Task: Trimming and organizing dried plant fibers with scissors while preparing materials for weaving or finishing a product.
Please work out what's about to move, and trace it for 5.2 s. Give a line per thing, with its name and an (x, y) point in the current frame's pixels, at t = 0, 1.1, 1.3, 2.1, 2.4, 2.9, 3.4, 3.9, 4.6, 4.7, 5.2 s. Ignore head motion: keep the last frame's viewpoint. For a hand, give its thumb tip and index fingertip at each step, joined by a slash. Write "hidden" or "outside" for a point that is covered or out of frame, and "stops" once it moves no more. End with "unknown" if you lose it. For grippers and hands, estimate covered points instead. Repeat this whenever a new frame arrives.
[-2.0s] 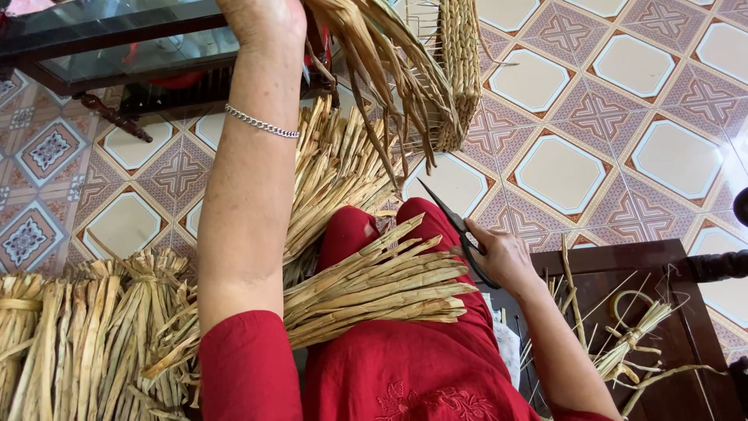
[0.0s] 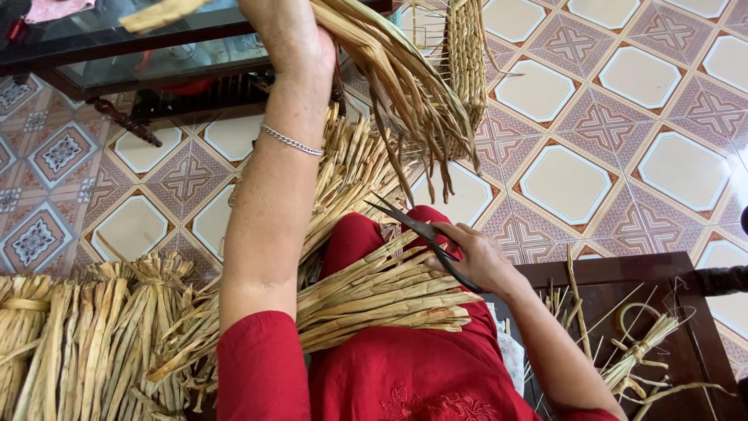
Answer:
black scissors: (428, 234) (457, 263) (513, 272) (507, 272) (497, 270) (496, 259) (482, 283) (436, 184) (400, 217) (397, 217) (382, 214)
bunch of dried plant fibers: (386, 64) hidden hidden (352, 286) (365, 289) (370, 293) (370, 294) (321, 303) (342, 324) stops
right hand: (425, 262)/(435, 223) (450, 282)/(449, 256) (514, 288)/(511, 267) (504, 282)/(507, 265) (492, 289)/(499, 264) (488, 280)/(500, 253) (475, 299)/(484, 270) (463, 192)/(419, 195) (409, 203)/(389, 213) (406, 204)/(389, 213) (385, 205)/(373, 211)

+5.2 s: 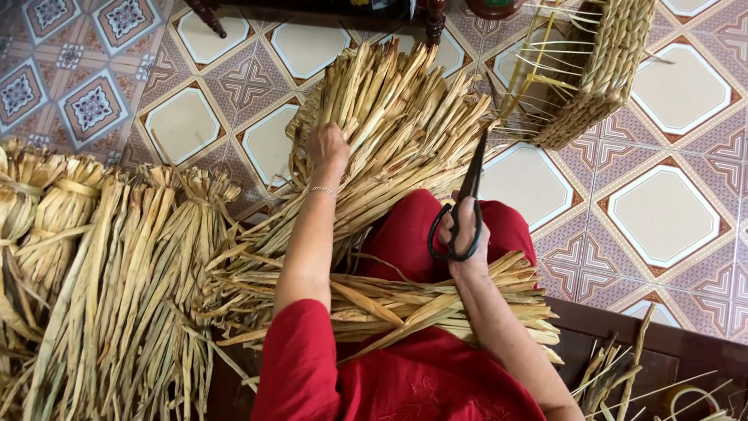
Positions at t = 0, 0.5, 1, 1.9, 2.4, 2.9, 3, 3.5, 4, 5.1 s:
black scissors: (465, 203) (459, 201) (449, 207) (461, 210) (444, 211) (445, 211) (448, 212) (467, 209) (465, 211) (440, 212)
handful of dried plant fibers: (341, 119) (375, 128) (416, 185) (401, 146) (410, 158) (417, 172) (420, 173) (392, 137) (360, 151) (412, 162)
left hand: (343, 138)/(340, 141) (369, 130)/(366, 139) (431, 172)/(434, 174) (403, 151)/(398, 149) (427, 163)/(423, 164) (436, 175)/(433, 171) (438, 177)/(434, 175) (408, 140)/(409, 147) (360, 162)/(354, 164) (431, 179)/(423, 176)
right hand: (473, 197)/(454, 195) (466, 199)/(445, 196) (449, 210)/(440, 210) (462, 210)/(447, 215) (446, 212)/(436, 215) (442, 217)/(447, 207) (442, 217)/(448, 207) (464, 209)/(448, 212) (466, 211)/(450, 214) (436, 222)/(436, 210)

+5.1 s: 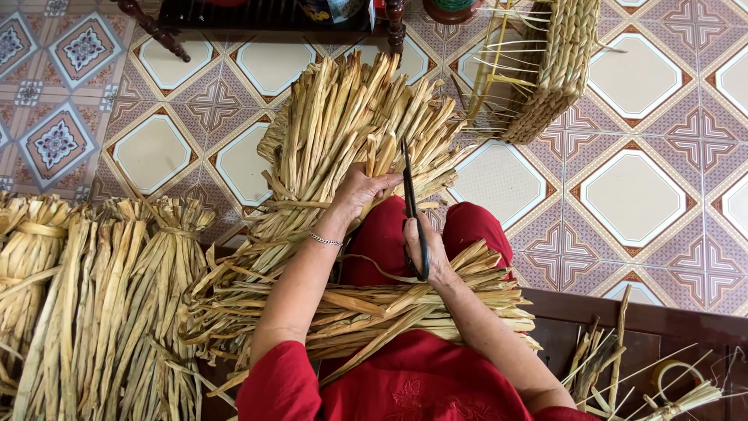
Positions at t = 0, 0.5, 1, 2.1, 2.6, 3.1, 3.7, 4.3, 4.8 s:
black scissors: (413, 210) (418, 212) (448, 204) (421, 208) (420, 209) (433, 206) (426, 208) (417, 210) (419, 209)
handful of dried plant fibers: (380, 164) (384, 172) (362, 163) (377, 162) (387, 168) (318, 122) (341, 139) (378, 168) (385, 173)
left hand: (400, 179)/(393, 177) (403, 188)/(398, 190) (361, 174)/(357, 175) (392, 169)/(386, 178) (405, 180)/(401, 183) (331, 130)/(324, 134) (344, 151)/(341, 154) (392, 183)/(389, 185) (403, 184)/(399, 186)
right hand: (409, 220)/(409, 209) (414, 217)/(409, 215) (454, 204)/(434, 205) (420, 213)/(412, 214) (416, 216)/(415, 212) (434, 207)/(419, 213) (427, 211)/(418, 221) (415, 216)/(413, 210) (413, 218)/(415, 212)

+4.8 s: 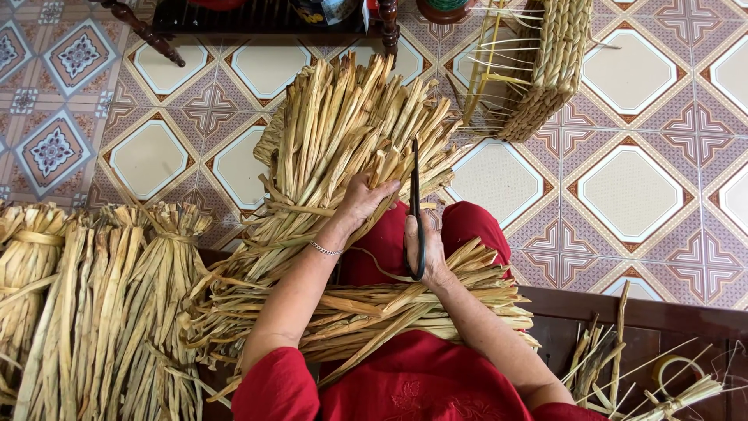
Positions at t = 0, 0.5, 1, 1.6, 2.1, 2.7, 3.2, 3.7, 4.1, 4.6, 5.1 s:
black scissors: (415, 208) (436, 205) (424, 198) (418, 193) (416, 195) (438, 193) (427, 201) (404, 204) (408, 203) (435, 194) (436, 195)
handful of dried plant fibers: (380, 173) (333, 146) (341, 146) (365, 170) (375, 152) (340, 134) (347, 155) (357, 161) (369, 165) (340, 139) (357, 155)
left hand: (398, 184)/(394, 186) (343, 154)/(336, 155) (352, 161)/(345, 161) (380, 185)/(376, 170) (391, 165)/(388, 156) (355, 150)/(349, 135) (341, 165)/(336, 166) (372, 175)/(367, 164) (386, 180)/(382, 173) (353, 154)/(349, 147) (355, 166)/(350, 167)
right hand: (409, 217)/(411, 211) (447, 198)/(419, 205) (433, 193)/(413, 200) (420, 198)/(408, 200) (413, 201)/(411, 193) (438, 191)/(422, 196) (428, 199)/(418, 205) (404, 211)/(404, 200) (405, 213)/(410, 202) (433, 194)/(418, 200) (440, 194)/(423, 197)

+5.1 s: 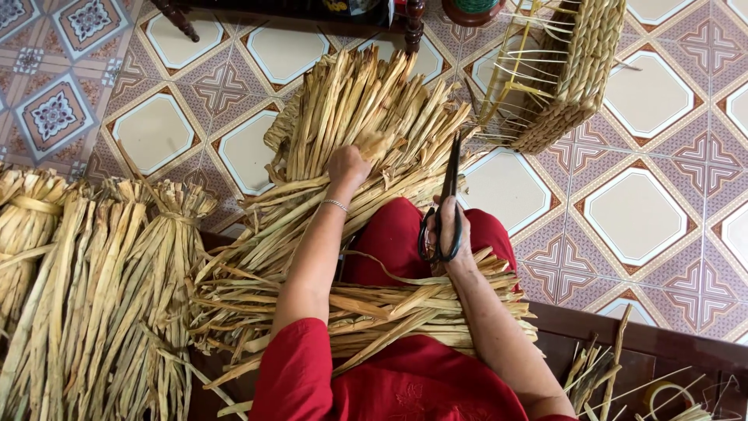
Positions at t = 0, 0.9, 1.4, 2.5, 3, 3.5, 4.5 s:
black scissors: (448, 196) (423, 201) (419, 203) (443, 198) (420, 204) (412, 206) (448, 196)
handful of dried plant fibers: (369, 150) (375, 169) (385, 160) (370, 171) (356, 163) (374, 163) (389, 163)
left hand: (367, 160)/(361, 161) (389, 186)/(390, 176) (402, 177)/(402, 163) (362, 182)/(355, 177) (371, 171)/(352, 162) (389, 180)/(382, 156) (389, 187)/(378, 176)
right hand: (453, 196)/(434, 198) (421, 207)/(421, 198) (415, 210)/(419, 202) (445, 196)/(430, 202) (423, 206)/(414, 222) (411, 214)/(412, 203) (451, 196)/(434, 200)

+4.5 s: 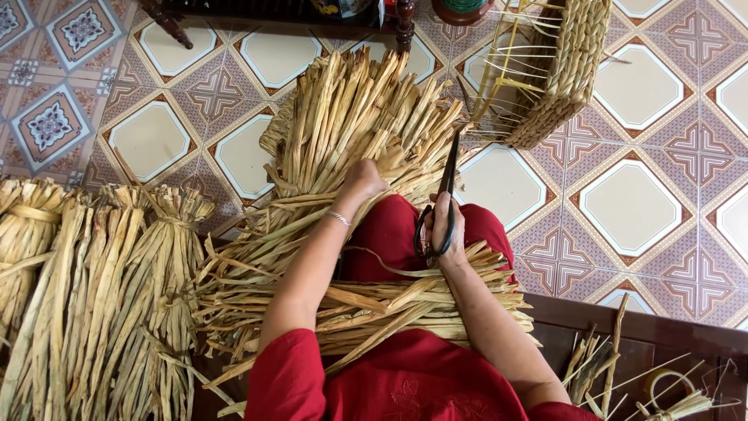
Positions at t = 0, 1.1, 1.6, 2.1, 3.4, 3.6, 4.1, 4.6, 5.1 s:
black scissors: (444, 194) (419, 201) (438, 197) (441, 199) (414, 206) (415, 206) (441, 193) (439, 196) (415, 201)
handful of dried plant fibers: (386, 164) (380, 163) (353, 153) (367, 140) (377, 169) (378, 169) (342, 132) (363, 146) (364, 161)
left hand: (386, 187)/(375, 177) (399, 174)/(393, 160) (372, 158)/(368, 152) (370, 152)/(363, 150) (396, 183)/(391, 167) (395, 184)/(396, 181) (351, 144)/(339, 142) (354, 157)/(347, 149) (376, 176)/(377, 151)
right hand: (447, 194)/(431, 198) (415, 208)/(419, 204) (433, 199)/(424, 203) (439, 200)/(428, 205) (408, 212)/(414, 207) (408, 214)/(415, 210) (441, 193)/(428, 199) (436, 196)/(427, 202) (415, 205)/(411, 216)

